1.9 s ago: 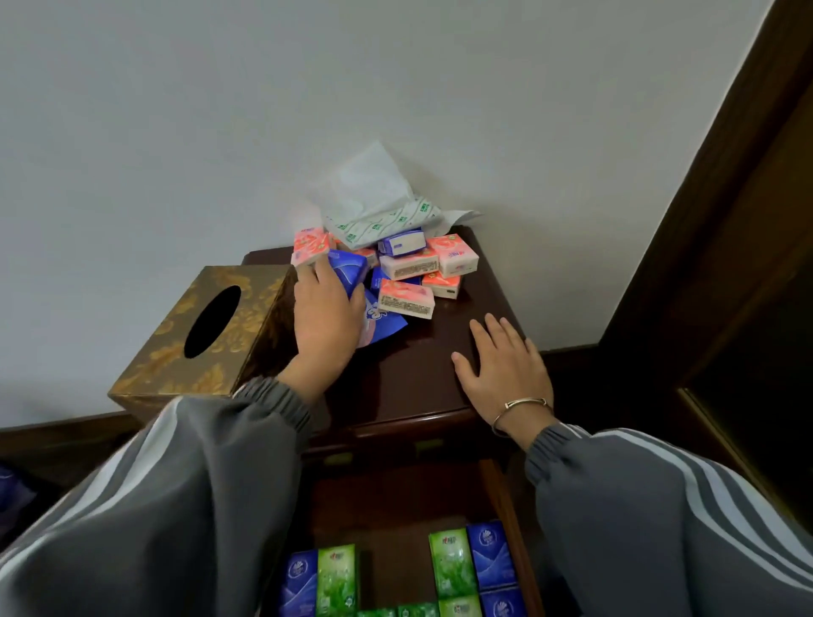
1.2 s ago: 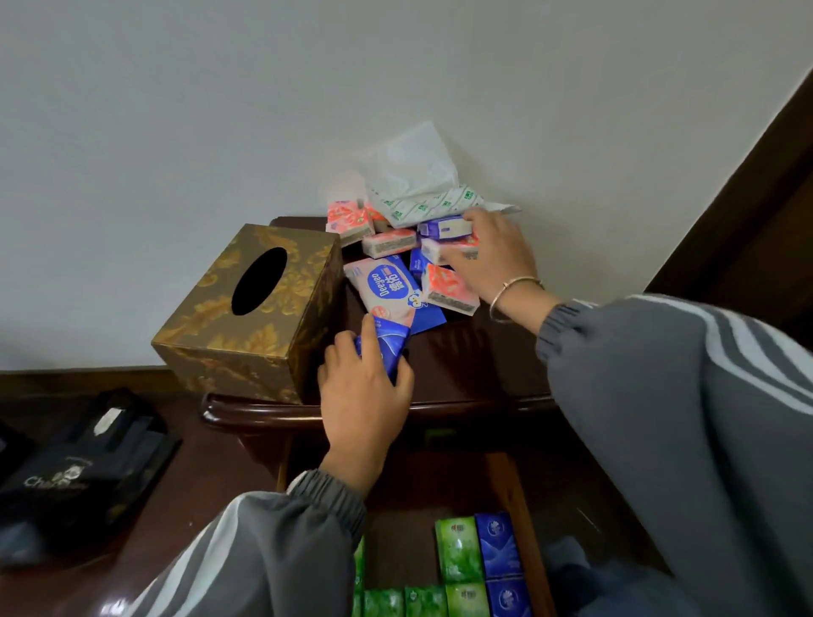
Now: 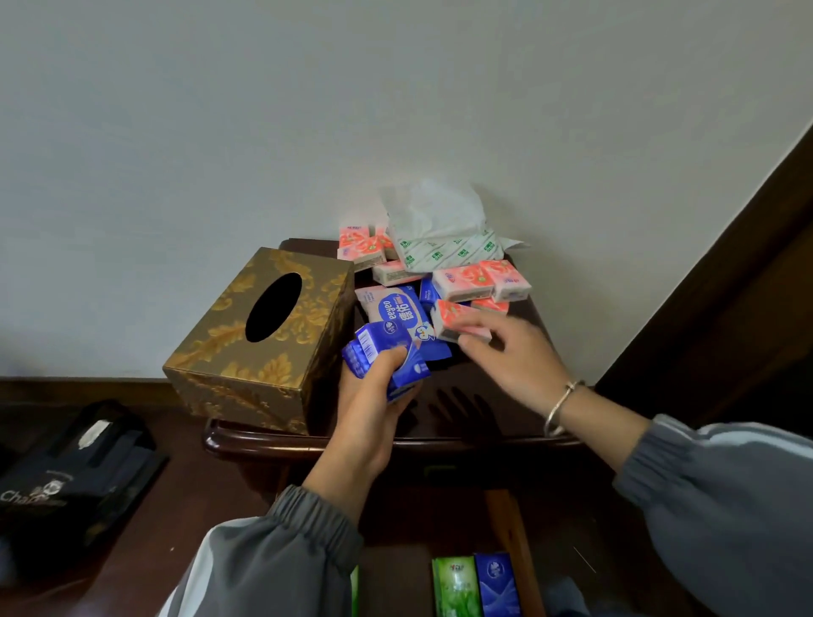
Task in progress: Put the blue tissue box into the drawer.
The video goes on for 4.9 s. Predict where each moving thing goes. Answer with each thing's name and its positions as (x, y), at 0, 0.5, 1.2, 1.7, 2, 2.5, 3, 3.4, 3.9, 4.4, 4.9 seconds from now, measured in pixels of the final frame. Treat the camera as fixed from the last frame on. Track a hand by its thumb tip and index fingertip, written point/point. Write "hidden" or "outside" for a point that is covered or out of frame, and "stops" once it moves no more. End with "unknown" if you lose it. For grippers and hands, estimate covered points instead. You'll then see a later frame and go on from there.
blue pocket tissue pack: (358, 360) (351, 361) (349, 362) (349, 361) (349, 363) (349, 359) (349, 361) (348, 361) (350, 360) (349, 360) (334, 415)
blue pocket tissue pack: (391, 352) (386, 353) (386, 353) (385, 353) (386, 353) (386, 352) (386, 354) (385, 353) (385, 352) (387, 351) (382, 416)
blue pocket tissue pack: (441, 255) (441, 255) (441, 255) (441, 255) (441, 255) (440, 246) (446, 252) (440, 259) (447, 245) (454, 230) (603, 348)
blue pocket tissue pack: (429, 291) (429, 291) (429, 291) (429, 291) (429, 291) (429, 291) (429, 291) (429, 291) (425, 291) (429, 254) (553, 345)
white and green soft tissue pack: (445, 242) (441, 237) (430, 238) (421, 212) (391, 185) (348, 237) stops
left hand: (406, 351)/(401, 332) (396, 350)/(389, 331) (397, 347)/(385, 328) (399, 349)/(385, 329) (400, 348)/(385, 328) (407, 346)/(388, 328) (402, 349)/(390, 331) (398, 349)/(387, 328) (399, 347)/(388, 328) (395, 346)/(384, 327) (399, 427)/(379, 391)
right hand: (459, 337)/(445, 325) (417, 271)/(424, 264) (423, 272)/(433, 232) (444, 226)/(433, 224) (418, 202)/(401, 191) (443, 240)/(429, 217) (433, 275)/(444, 248) (424, 281)/(432, 257) (433, 305)/(423, 277) (420, 257)/(441, 220) (557, 327)/(559, 315)

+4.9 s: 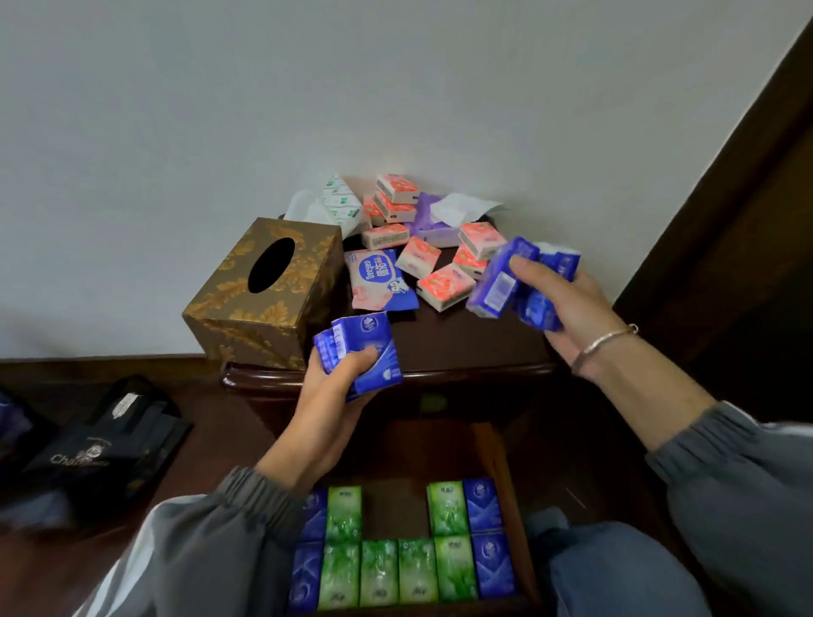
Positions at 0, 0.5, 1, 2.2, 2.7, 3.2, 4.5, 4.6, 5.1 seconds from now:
blue pocket tissue pack: (327, 351) (277, 513) (263, 487) (258, 486) (257, 485) (274, 486) (385, 505) (384, 509) (382, 516)
blue pocket tissue pack: (367, 351) (313, 513) (298, 484) (297, 481) (296, 480) (310, 483) (422, 479) (412, 490) (413, 515)
blue pocket tissue pack: (550, 282) (419, 475) (415, 469) (396, 492) (405, 508) (414, 524) (414, 524) (414, 524) hidden
blue pocket tissue pack: (502, 279) (408, 512) (392, 513) (399, 520) (380, 507) (382, 526) (382, 526) (382, 526) hidden
left hand: (380, 356)/(366, 334) (319, 513)/(318, 502) (306, 486)/(303, 477) (303, 479)/(299, 475) (302, 478)/(297, 474) (319, 481)/(310, 478) (371, 502)/(387, 474) (369, 505)/(391, 474) (376, 516)/(380, 477)
right hand: (506, 264)/(509, 255) (393, 493)/(422, 473) (386, 459)/(430, 457) (373, 498)/(392, 493) (394, 503)/(390, 471) (381, 471)/(379, 461) (425, 472)/(430, 453) (416, 482)/(422, 466) (417, 524)/(409, 478)

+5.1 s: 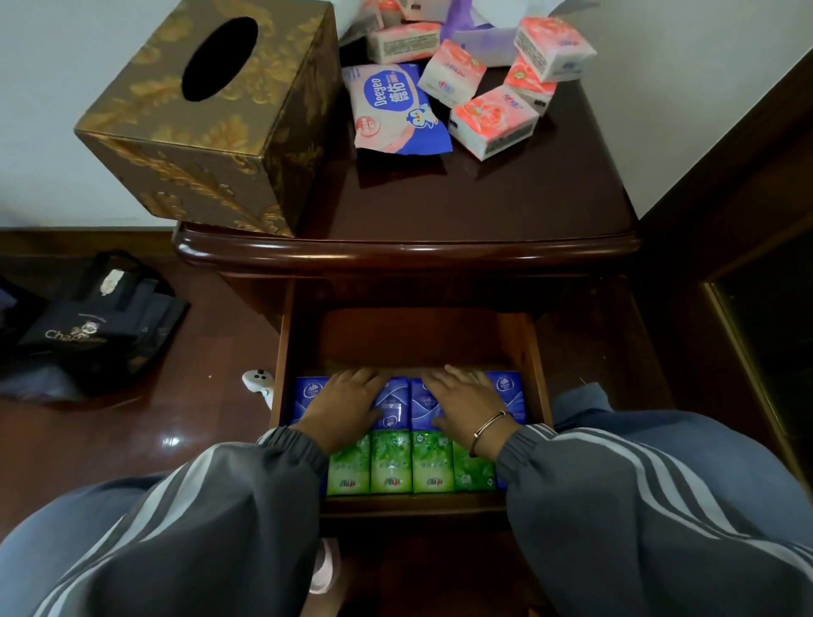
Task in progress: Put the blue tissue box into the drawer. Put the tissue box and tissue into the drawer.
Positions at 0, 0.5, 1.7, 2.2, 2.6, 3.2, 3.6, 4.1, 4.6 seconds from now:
gold patterned tissue box: (218, 108) (218, 108) (110, 71) outside outside outside (102, 451) (404, 376) (386, 361)
white and green soft tissue pack: (349, 15) (349, 15) (349, 15) (349, 15) (313, 5) outside (556, 320) (566, 330) (574, 337)
left hand: (387, 403)/(390, 364) (387, 371)/(399, 350) (187, 162)/(102, 101) outside outside outside outside/(69, 428) (363, 423)/(376, 348) (350, 396)/(359, 340)
right hand: (431, 412)/(423, 366) (439, 377)/(431, 348) (503, 234)/(527, 190) (320, 51)/(298, 1) (362, 3)/(358, 21) outside (636, 413)/(642, 385) (609, 396)/(613, 387) (614, 395)/(615, 385)

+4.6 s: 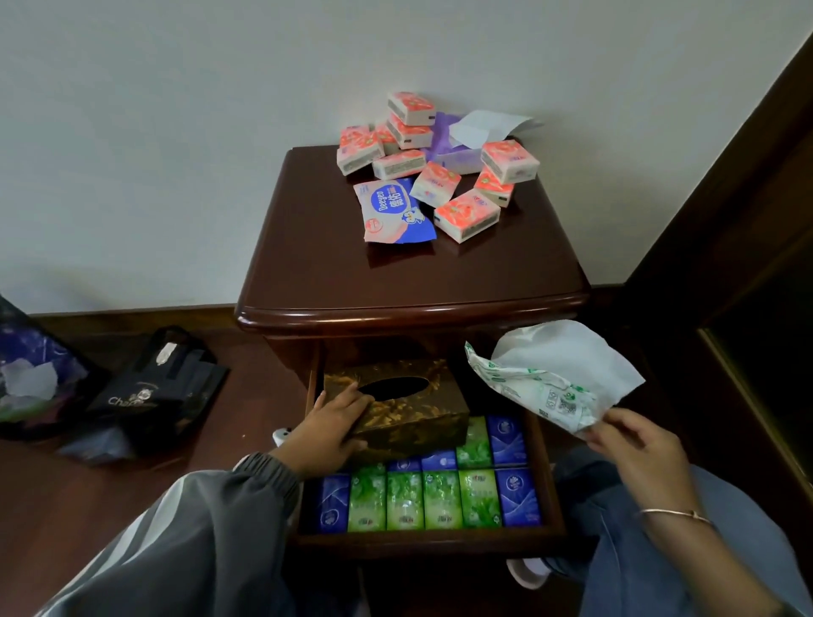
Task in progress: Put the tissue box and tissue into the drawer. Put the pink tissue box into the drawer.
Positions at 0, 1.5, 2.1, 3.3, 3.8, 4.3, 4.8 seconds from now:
gold patterned tissue box: (396, 407) (380, 384) stops
white and green soft tissue pack: (553, 378) (536, 393) (488, 400) (472, 388) stops
left hand: (367, 437)/(373, 390) (354, 409)/(370, 366) (334, 455)/(319, 405) (314, 492)/(302, 453) (319, 491)/(302, 447) (300, 405)/(275, 380) (297, 371)/(270, 333)
right hand: (588, 425)/(583, 414) (578, 432)/(573, 429) (519, 453)/(524, 456) (474, 444)/(483, 412) (467, 438)/(482, 408) (529, 371)/(538, 351) (553, 364)/(563, 319)

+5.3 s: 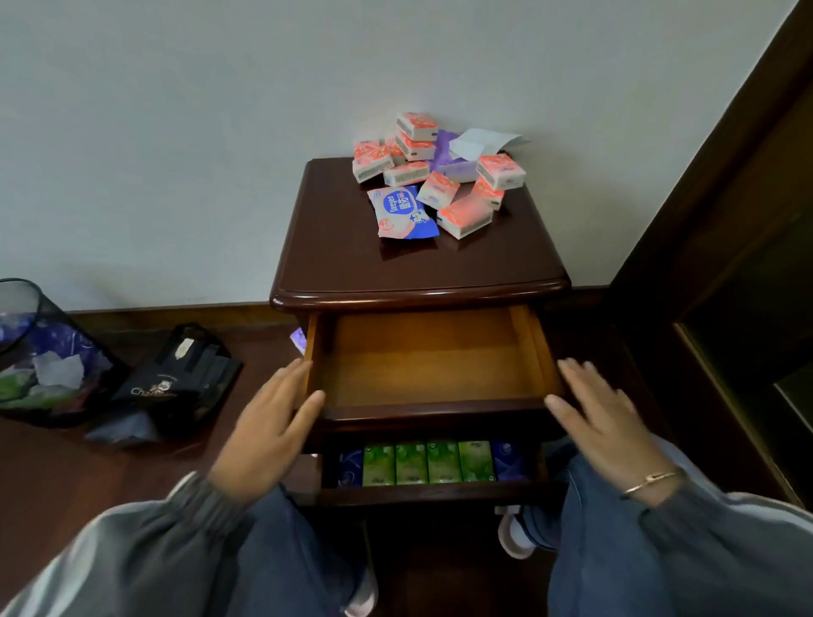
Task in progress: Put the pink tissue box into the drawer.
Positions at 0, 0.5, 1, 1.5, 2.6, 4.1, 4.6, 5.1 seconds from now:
wooden upper drawer: (429, 375) (429, 391) (431, 405) (426, 396) stops
pink pocket tissue pack: (465, 216) (465, 216) (465, 216) (465, 216) (322, 166) (290, 221) (279, 345) (347, 397)
pink pocket tissue pack: (438, 191) (438, 191) (438, 191) (438, 191) (363, 197) (322, 241) (315, 376) (378, 429)
pink pocket tissue pack: (500, 170) (500, 170) (500, 170) (500, 170) (500, 170) (503, 239) (412, 405) (438, 403)
pink pocket tissue pack: (488, 193) (488, 193) (488, 193) (488, 193) (488, 193) (485, 263) (462, 348) (439, 433)
left hand: (320, 395)/(312, 356) (375, 431)/(363, 450) (370, 421)/(359, 446) (397, 257)/(386, 233) (380, 206)/(342, 176) (337, 246)/(300, 226) (335, 382)/(303, 359) (366, 409)/(353, 413)
right hand: (551, 397)/(557, 357) (501, 425)/(503, 447) (514, 348)/(513, 341) (494, 263)/(521, 243) (498, 267)/(520, 245) (487, 264)/(510, 232) (395, 434)/(432, 398) (423, 414)/(447, 424)

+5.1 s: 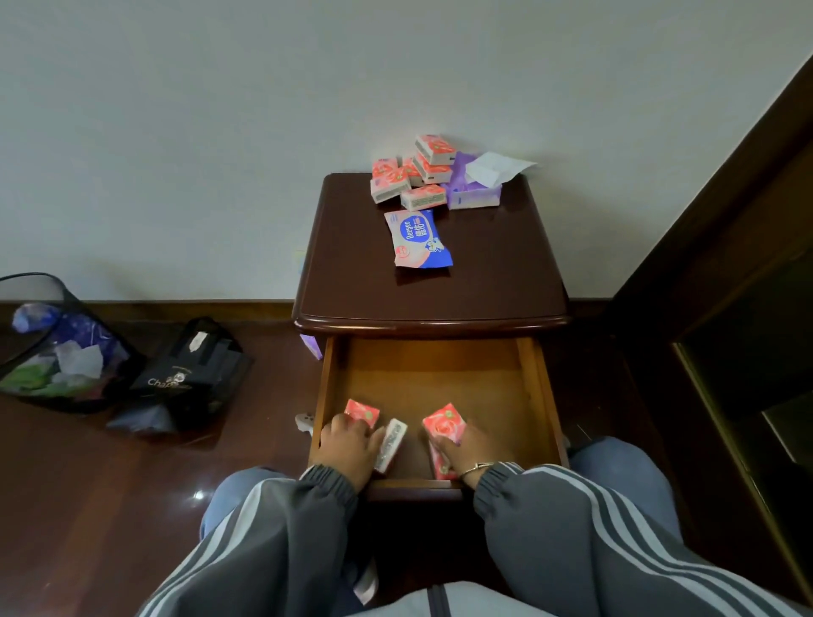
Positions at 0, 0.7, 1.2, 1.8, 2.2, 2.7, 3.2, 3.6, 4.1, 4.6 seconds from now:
pink pocket tissue pack: (361, 415) hidden hidden hidden (348, 438) stops
pink pocket tissue pack: (389, 445) (394, 451) (385, 457) (396, 451) (398, 461) (387, 449) (375, 438) (380, 447) (387, 460) (383, 450)
pink pocket tissue pack: (445, 424) (450, 421) (452, 416) (456, 413) (473, 406) (510, 421) (481, 447) (471, 449) (454, 458) (457, 451)
pink pocket tissue pack: (442, 462) (442, 462) (442, 462) (442, 462) (442, 462) (451, 457) (445, 440) (422, 453) stops
left hand: (379, 428)/(366, 428) (377, 437)/(367, 421) (393, 452)/(404, 424) (386, 434)/(373, 418) (403, 449)/(405, 421) (454, 454)/(450, 424) (447, 446)/(439, 404) (423, 451)/(430, 418) (396, 454)/(404, 425) (382, 282)/(385, 268)
right hand: (431, 434)/(452, 443) (442, 428)/(465, 428) (449, 424)/(467, 425) (459, 413)/(472, 415) (485, 406)/(493, 403) (523, 418)/(532, 408) (493, 446)/(496, 438) (481, 456)/(474, 429) (462, 458)/(451, 432) (500, 279)/(521, 252)

